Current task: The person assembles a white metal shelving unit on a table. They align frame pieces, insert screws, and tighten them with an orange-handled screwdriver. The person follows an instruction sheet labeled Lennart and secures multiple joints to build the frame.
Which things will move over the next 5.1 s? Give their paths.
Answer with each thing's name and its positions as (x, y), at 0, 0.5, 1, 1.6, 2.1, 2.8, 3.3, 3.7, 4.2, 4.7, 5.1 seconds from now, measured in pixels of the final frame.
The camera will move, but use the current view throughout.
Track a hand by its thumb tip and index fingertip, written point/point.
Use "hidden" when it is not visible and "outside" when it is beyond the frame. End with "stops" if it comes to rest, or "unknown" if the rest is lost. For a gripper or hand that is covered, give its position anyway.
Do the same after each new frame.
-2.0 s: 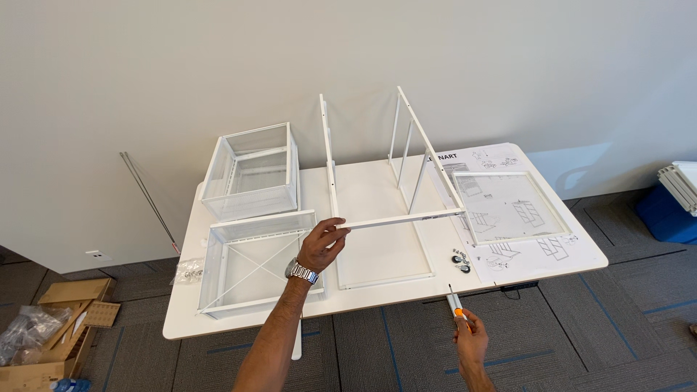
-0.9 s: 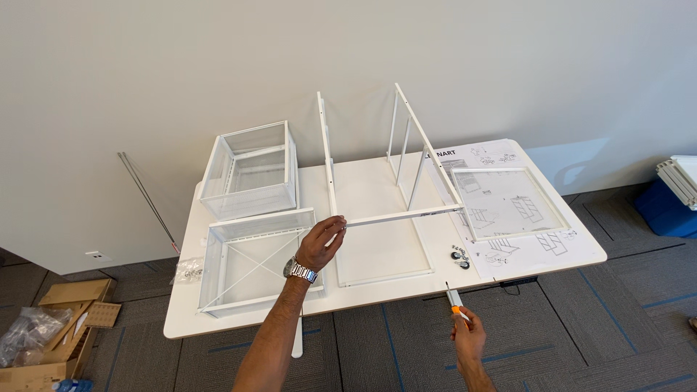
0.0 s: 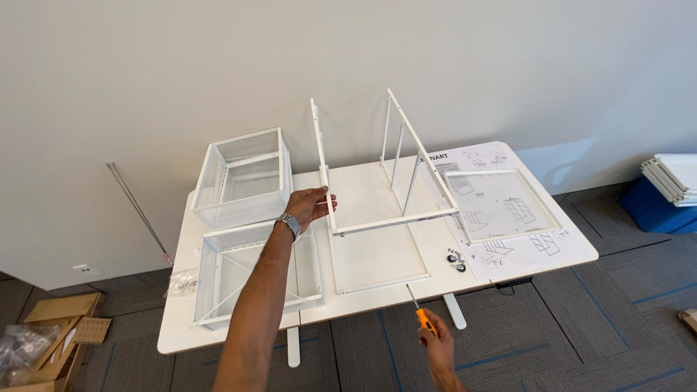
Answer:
orange-handled screwdriver: (420, 313) (371, 287) (357, 272) (355, 271) (352, 270) (357, 269) (354, 271) (349, 270) stops
right hand: (419, 330)/(423, 311) (377, 302)/(371, 291) (362, 292)/(357, 277) (359, 290)/(355, 276) (355, 286)/(361, 273) (360, 292)/(369, 273) (356, 292)/(363, 281) (363, 288)/(362, 285) (355, 292)/(358, 285) (350, 299)/(365, 282) (364, 293)/(360, 287)

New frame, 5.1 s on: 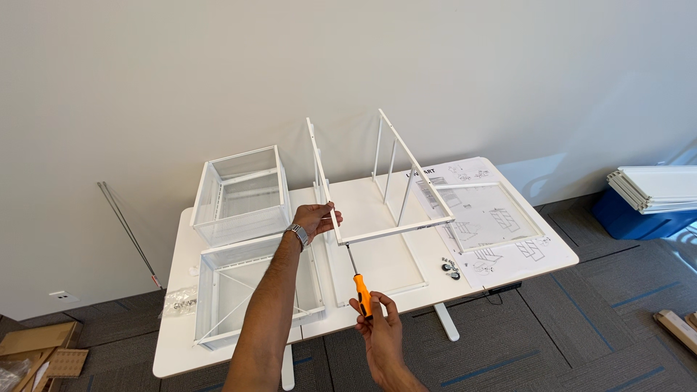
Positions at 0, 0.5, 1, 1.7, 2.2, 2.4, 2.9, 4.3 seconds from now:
right hand: (375, 299)/(370, 294) (366, 304)/(371, 294) (364, 304)/(375, 293) (373, 298)/(369, 294) (374, 292)/(359, 292) (369, 298)/(359, 297) (358, 298)/(369, 287) (368, 278)/(362, 281)

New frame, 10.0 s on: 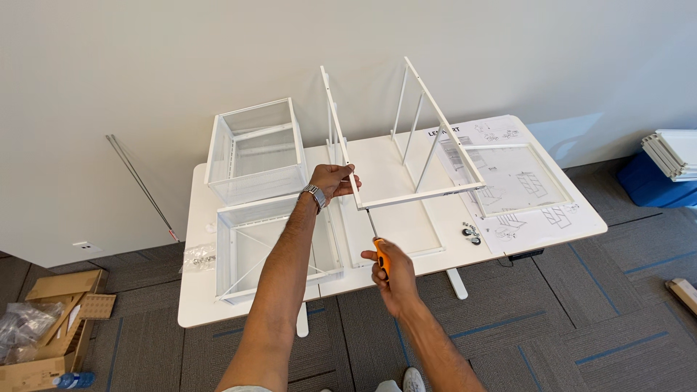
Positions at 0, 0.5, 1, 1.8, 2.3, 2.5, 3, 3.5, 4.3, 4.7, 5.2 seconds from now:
right hand: (383, 243)/(374, 240) (380, 247)/(385, 236) (380, 243)/(369, 242) (379, 245)/(385, 237) (383, 242)/(373, 243) (383, 241)/(371, 239) (384, 250)/(390, 239) (382, 244)/(376, 246) (378, 245)/(381, 238) (382, 241)/(378, 238) (385, 246)/(389, 237)

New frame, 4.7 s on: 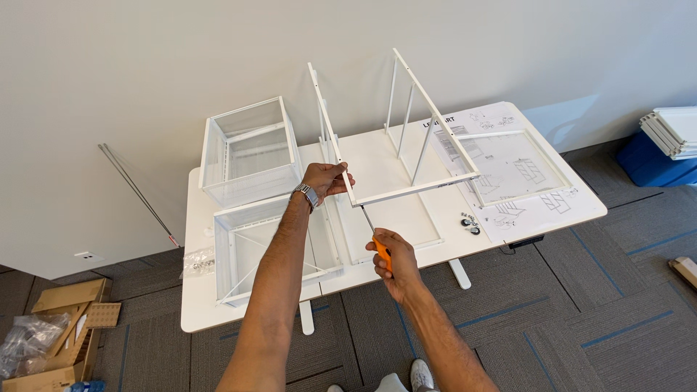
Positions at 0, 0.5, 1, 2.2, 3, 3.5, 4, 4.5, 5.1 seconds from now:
orange-handled screwdriver: (377, 240) (380, 233) (375, 234) (372, 239) (372, 235) (371, 235) (401, 239) (488, 209) (463, 233)
white metal shelving frame: (382, 168) (384, 167) (382, 167) (382, 169) (382, 169) (382, 169) (385, 165) (395, 156) (379, 170)
left hand: (348, 162)/(348, 171) (348, 161)/(350, 170) (348, 161)/(349, 170) (348, 162)/(349, 171) (349, 163)/(350, 172) (349, 163)/(350, 172) (347, 163)/(350, 167) (345, 172)/(336, 169) (365, 275)/(353, 261)
right hand: (379, 235)/(375, 233) (382, 240)/(386, 231) (371, 240)/(376, 230) (374, 233)/(364, 232) (372, 237)/(370, 235) (373, 236)/(363, 239) (403, 248)/(398, 247) (487, 203)/(479, 205) (457, 242)/(460, 238)

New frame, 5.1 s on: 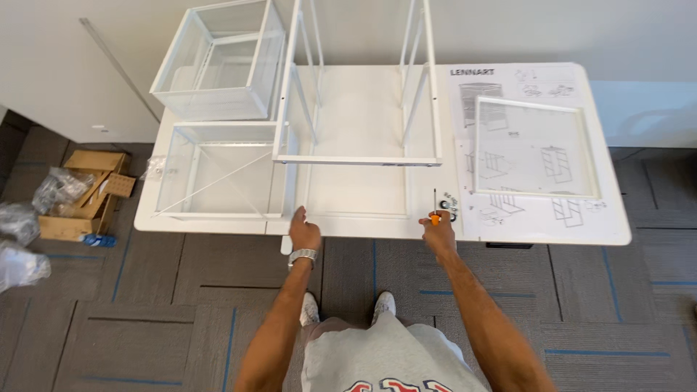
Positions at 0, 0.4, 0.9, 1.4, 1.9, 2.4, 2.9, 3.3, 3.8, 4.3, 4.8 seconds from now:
orange-handled screwdriver: (435, 212) (423, 216) (434, 213) (494, 212) (488, 202) (482, 206) (489, 199) (484, 208) (484, 203) stops
white metal shelving frame: (358, 117) (362, 120) (371, 123) (365, 127) (361, 125) (356, 125) (358, 126) (360, 123) (357, 125) (358, 124) (369, 129)
left hand: (308, 227)/(303, 208) (311, 233)/(304, 210) (321, 228)/(315, 213) (317, 218)/(317, 213) (313, 225)/(315, 216) (312, 227)/(311, 219) (311, 228)/(311, 219) (312, 227)/(309, 216) (308, 229)/(305, 219) (308, 229)/(304, 218) (310, 231)/(311, 212)
right hand: (423, 220)/(430, 216) (414, 223)/(418, 218) (425, 223)/(427, 218) (486, 218)/(488, 216) (484, 211)/(485, 204) (477, 209)/(473, 201) (487, 206)/(485, 196) (479, 215)/(481, 205) (487, 210)/(484, 197) (474, 211)/(475, 210) (431, 228)/(434, 224)

